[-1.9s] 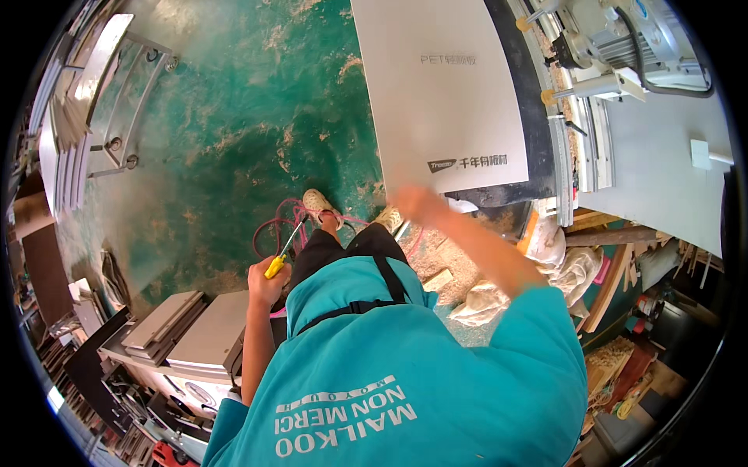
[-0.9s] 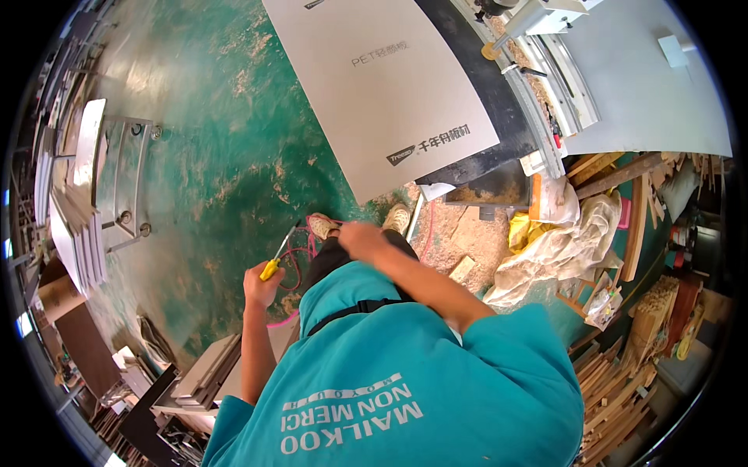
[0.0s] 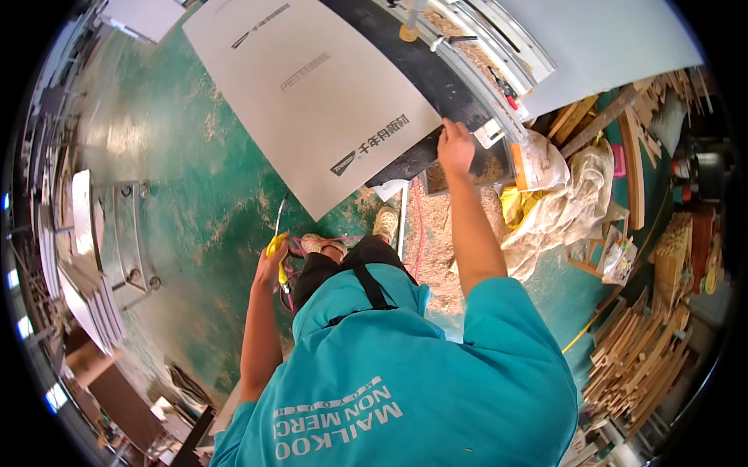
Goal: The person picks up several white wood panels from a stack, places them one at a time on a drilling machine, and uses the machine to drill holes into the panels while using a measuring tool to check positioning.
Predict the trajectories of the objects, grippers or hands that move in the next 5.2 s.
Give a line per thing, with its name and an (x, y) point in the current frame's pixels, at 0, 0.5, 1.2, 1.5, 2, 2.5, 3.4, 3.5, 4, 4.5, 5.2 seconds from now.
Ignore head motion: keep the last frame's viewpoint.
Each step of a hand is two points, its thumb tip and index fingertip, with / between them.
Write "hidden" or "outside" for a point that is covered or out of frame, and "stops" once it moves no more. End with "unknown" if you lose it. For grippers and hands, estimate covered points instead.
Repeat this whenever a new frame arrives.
large white wood panel: (302, 86) (311, 76) (311, 65) (311, 65) (311, 65) (311, 65) (311, 65) (311, 65) (311, 65) (311, 65) (299, 62)
yellow air blow gun with pink hose: (276, 244) (317, 192) (256, 264) (228, 258) (228, 224) (196, 178) (189, 113) (189, 123) (230, 106) (230, 53) (318, 88)
small metal scraper blade: hidden hidden hidden hidden hidden (388, 82) (440, 82) (487, 147) outside hidden hidden
left hand: (285, 240)/(290, 236) (332, 192)/(332, 200) (266, 266)/(260, 268) (239, 260)/(238, 265) (236, 227)/(238, 229) (205, 178)/(203, 185) (198, 117)/(197, 123) (197, 127)/(196, 133) (235, 111)/(233, 109) (221, 54)/(247, 42) (219, 57)/(222, 42)
right hand: (446, 130)/(445, 121) (456, 121)/(456, 112) (361, 176)/(356, 167) (367, 249)/(362, 248) (325, 163)/(328, 160) (391, 93)/(394, 93) (439, 86)/(444, 84) (473, 146)/(478, 151) outside outside (307, 89)/(314, 94)

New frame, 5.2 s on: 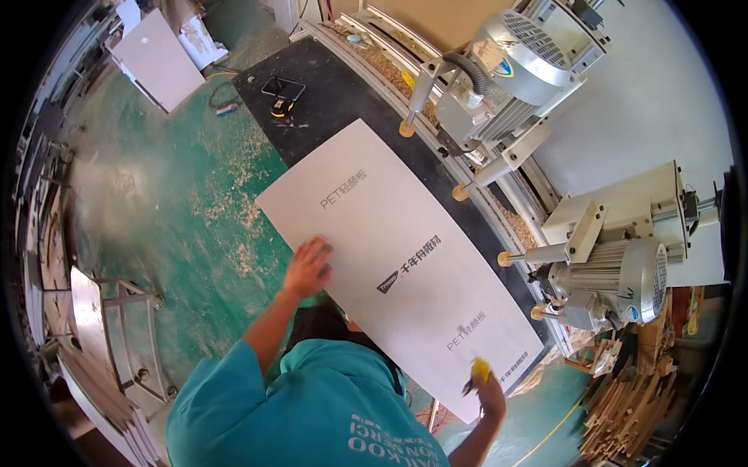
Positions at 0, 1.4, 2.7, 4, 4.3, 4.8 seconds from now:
large white wood panel: (400, 266) (393, 267) (472, 214) (373, 265) (378, 266) (364, 269)
yellow air blow gun with pink hose: (480, 370) (448, 436) outside outside (491, 375) (468, 301)
left hand: (327, 271)/(330, 250) (275, 165)/(274, 152) (478, 199)/(503, 198) (267, 245)/(295, 238) (281, 248)/(299, 244) (275, 245)/(288, 246)
right hand: (475, 373)/(471, 368) (446, 429)/(434, 426) outside outside (480, 375)/(479, 383) (464, 304)/(471, 288)

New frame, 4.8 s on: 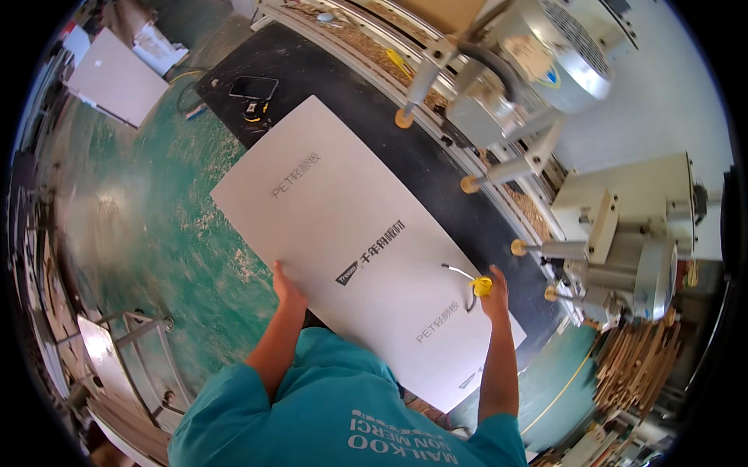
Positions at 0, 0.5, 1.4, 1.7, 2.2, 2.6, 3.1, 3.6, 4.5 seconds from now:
large white wood panel: (368, 257) (371, 256) (404, 273) (402, 254) (402, 239) (405, 241) (405, 234) stops
yellow air blow gun with pink hose: (482, 286) (497, 327) (423, 422) (421, 394) (392, 381) (455, 411) (454, 413) (419, 391) (338, 210)
left hand: (277, 260)/(290, 255) (282, 255)/(296, 247) (356, 240)/(377, 236) (359, 229)/(378, 228) (341, 236)/(365, 237) (332, 266)/(350, 267) (350, 283)/(347, 279) (376, 314)/(376, 300) (354, 218)/(357, 218)
right hand: (478, 289)/(484, 273) (496, 339)/(507, 334) (443, 413)/(446, 413) (439, 386)/(445, 381) (404, 380)/(408, 366) (446, 411)/(457, 409) (448, 415)/(460, 414) (409, 395)/(420, 383) (650, 305)/(663, 301)

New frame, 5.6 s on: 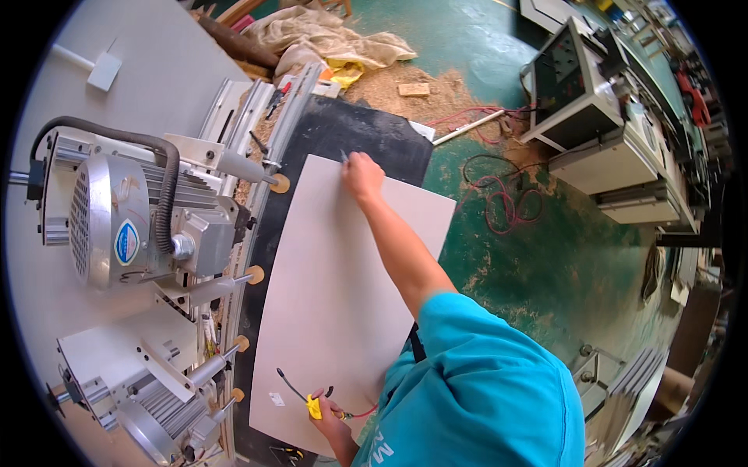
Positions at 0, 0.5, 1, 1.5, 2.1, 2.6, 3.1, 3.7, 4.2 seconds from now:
yellow air blow gun with pink hose: (314, 407) (322, 395) (353, 408) (347, 410) (330, 461) outside outside outside outside
small metal scraper blade: (345, 156) (476, 262) (454, 240) (431, 218) (363, 359) (348, 406) (325, 424) (307, 426) (293, 427)
left hand: (321, 397)/(322, 391) (332, 390)/(335, 388) (364, 404)/(364, 406) (356, 408)/(351, 409) (337, 456)/(336, 455) outside outside outside outside
right hand: (348, 162)/(352, 164) (474, 263)/(475, 261) (480, 164)/(479, 163) (442, 221)/(442, 220) (373, 360)/(373, 354) (363, 407)/(359, 405) (333, 428)/(328, 423) (265, 407)/(265, 404) (295, 428)/(297, 426)

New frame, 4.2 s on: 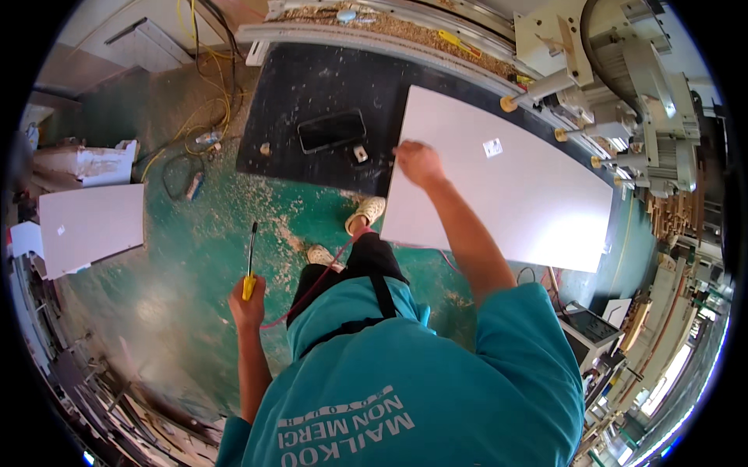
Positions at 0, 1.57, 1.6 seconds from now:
yellow air blow gun with pink hose: (249, 286) (478, 218) (492, 213)
left hand: (260, 278)/(256, 282) (498, 230)/(480, 197) (510, 226)/(490, 191)
right hand: (400, 155)/(398, 156) (581, 180)/(602, 153) (553, 206)/(573, 169)

